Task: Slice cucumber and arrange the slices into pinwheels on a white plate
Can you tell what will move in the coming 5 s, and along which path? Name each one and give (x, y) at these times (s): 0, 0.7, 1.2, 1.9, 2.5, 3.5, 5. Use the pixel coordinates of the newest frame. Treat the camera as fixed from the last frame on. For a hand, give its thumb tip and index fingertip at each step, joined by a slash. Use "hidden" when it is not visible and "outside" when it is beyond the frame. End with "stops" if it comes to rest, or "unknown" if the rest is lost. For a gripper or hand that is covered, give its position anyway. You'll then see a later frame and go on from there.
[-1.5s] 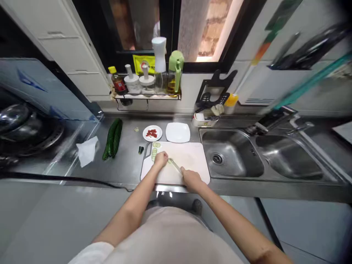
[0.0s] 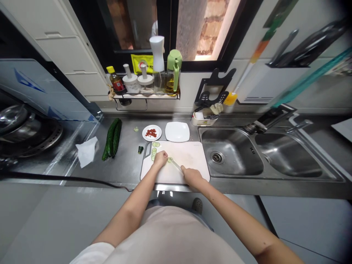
kitchen knife with black handle: (178, 167) (179, 167) (187, 167) (188, 161) stops
cucumber slice: (171, 159) (171, 159) (170, 159) (170, 159) (167, 160) (153, 160) hidden
cucumber slice: (158, 144) (158, 144) (158, 144) (158, 144) (158, 144) (158, 144) (167, 151)
left hand: (166, 158)/(167, 156) (166, 158)/(167, 157) (166, 157)/(168, 156) (169, 159)/(169, 158) (167, 161)/(166, 161) (150, 162)/(151, 160) (165, 152)/(165, 151)
right hand: (187, 174)/(183, 170) (188, 176)/(183, 172) (192, 174)/(190, 170) (192, 168)/(191, 164) stops

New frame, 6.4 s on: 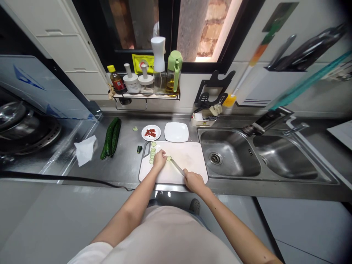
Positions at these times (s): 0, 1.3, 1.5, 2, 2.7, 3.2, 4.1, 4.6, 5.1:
kitchen knife with black handle: (180, 170) (178, 167) (179, 169) (177, 166) (179, 168) (177, 166) (180, 168) (185, 164) (189, 160)
right hand: (188, 177)/(185, 174) (185, 174)/(181, 170) (186, 176)/(183, 172) (184, 173)/(181, 170) (186, 175)/(183, 172) (184, 172)/(181, 169) (188, 174)/(184, 170) (190, 172)/(190, 170) (192, 166)/(192, 163)

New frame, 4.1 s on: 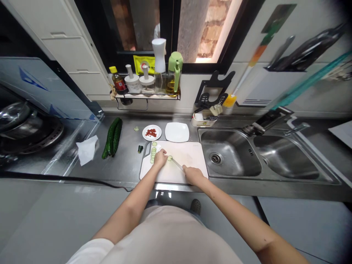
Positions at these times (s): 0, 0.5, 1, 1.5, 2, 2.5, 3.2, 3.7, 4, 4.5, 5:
kitchen knife with black handle: (181, 167) (186, 164) (190, 159) stops
cucumber slice: (170, 158) (170, 158) (170, 157) (171, 157) (167, 163) (154, 163) stops
cucumber slice: (154, 144) (154, 144) (154, 144) (154, 144) (154, 144) (154, 144) (154, 144) (155, 144) (155, 144) (168, 155) (170, 158)
left hand: (166, 156)/(166, 153) (166, 157)/(167, 154) (169, 158)/(168, 155) (168, 157)/(168, 157) (165, 162)/(166, 161) (151, 163)/(152, 161) (151, 150)/(150, 147) (154, 145)/(154, 142) (155, 144)/(154, 142) (167, 153)/(168, 153) (171, 156)/(173, 156)
right hand: (189, 173)/(184, 170) (191, 172)/(191, 169) (192, 166)/(192, 163) (189, 166)/(189, 162) stops

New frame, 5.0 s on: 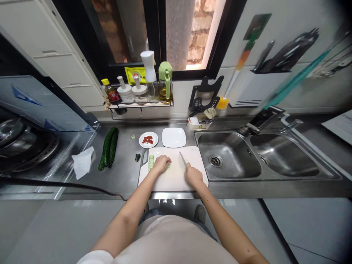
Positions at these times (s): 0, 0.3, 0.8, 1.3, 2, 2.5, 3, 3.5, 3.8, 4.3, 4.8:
kitchen knife with black handle: (185, 164) (185, 163) (182, 171) (180, 177) (179, 176) stops
left hand: (168, 162)/(171, 162) (166, 165)/(166, 161) (164, 168)/(163, 163) stops
right hand: (189, 171)/(188, 167) (188, 171)/(187, 167) (188, 178)/(186, 174) (187, 184)/(184, 180) (187, 183)/(183, 179) (186, 182)/(183, 179) (184, 180)/(180, 175) (184, 179)/(179, 175) (186, 183)/(182, 178) (184, 179)/(180, 175) (186, 182)/(181, 177)

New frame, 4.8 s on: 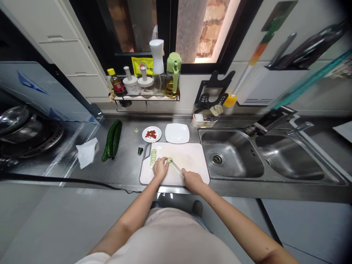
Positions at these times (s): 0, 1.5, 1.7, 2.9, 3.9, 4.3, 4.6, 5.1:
kitchen knife with black handle: (179, 169) (178, 167) (178, 166) (182, 170) (185, 171) (184, 171) (188, 169) (197, 164)
cucumber slice: (169, 160) (170, 160) (170, 160) (170, 159) (162, 168) (153, 167) stops
left hand: (168, 161)/(167, 159) (168, 162)/(168, 159) (168, 161)/(167, 159) (169, 162)/(167, 158) (162, 168)/(159, 169) (151, 167)/(150, 168) stops
right hand: (188, 178)/(183, 173) (185, 171)/(182, 169) (185, 170)/(182, 168) (192, 180)/(187, 175) (191, 180)/(189, 176) (191, 180)/(188, 176) (191, 174)/(190, 172) (196, 161)/(196, 161)

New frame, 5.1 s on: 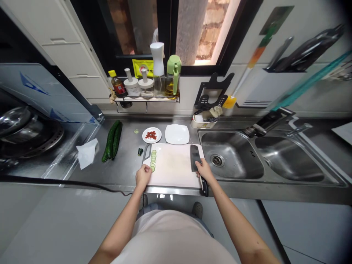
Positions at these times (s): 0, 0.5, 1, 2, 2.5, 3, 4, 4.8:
kitchen knife with black handle: (196, 165) (196, 164) (196, 162) (198, 158) stops
white square plate: (177, 134) (177, 134) (177, 134) (178, 134) (178, 134) (178, 138) (175, 159) (175, 160)
left hand: (150, 169)/(150, 169) (150, 169)/(150, 169) (152, 168)/(151, 167) (168, 143)/(167, 143) (167, 142)/(167, 142) (166, 147)/(166, 148) (162, 169)/(161, 171) (163, 170)/(162, 172)
right hand: (196, 162)/(196, 162) (197, 162)/(201, 162) (197, 162)/(202, 162) (189, 140)/(190, 142) (188, 141)/(190, 142) (189, 146)/(191, 148) (188, 168)/(189, 171) (187, 169)/(190, 172)

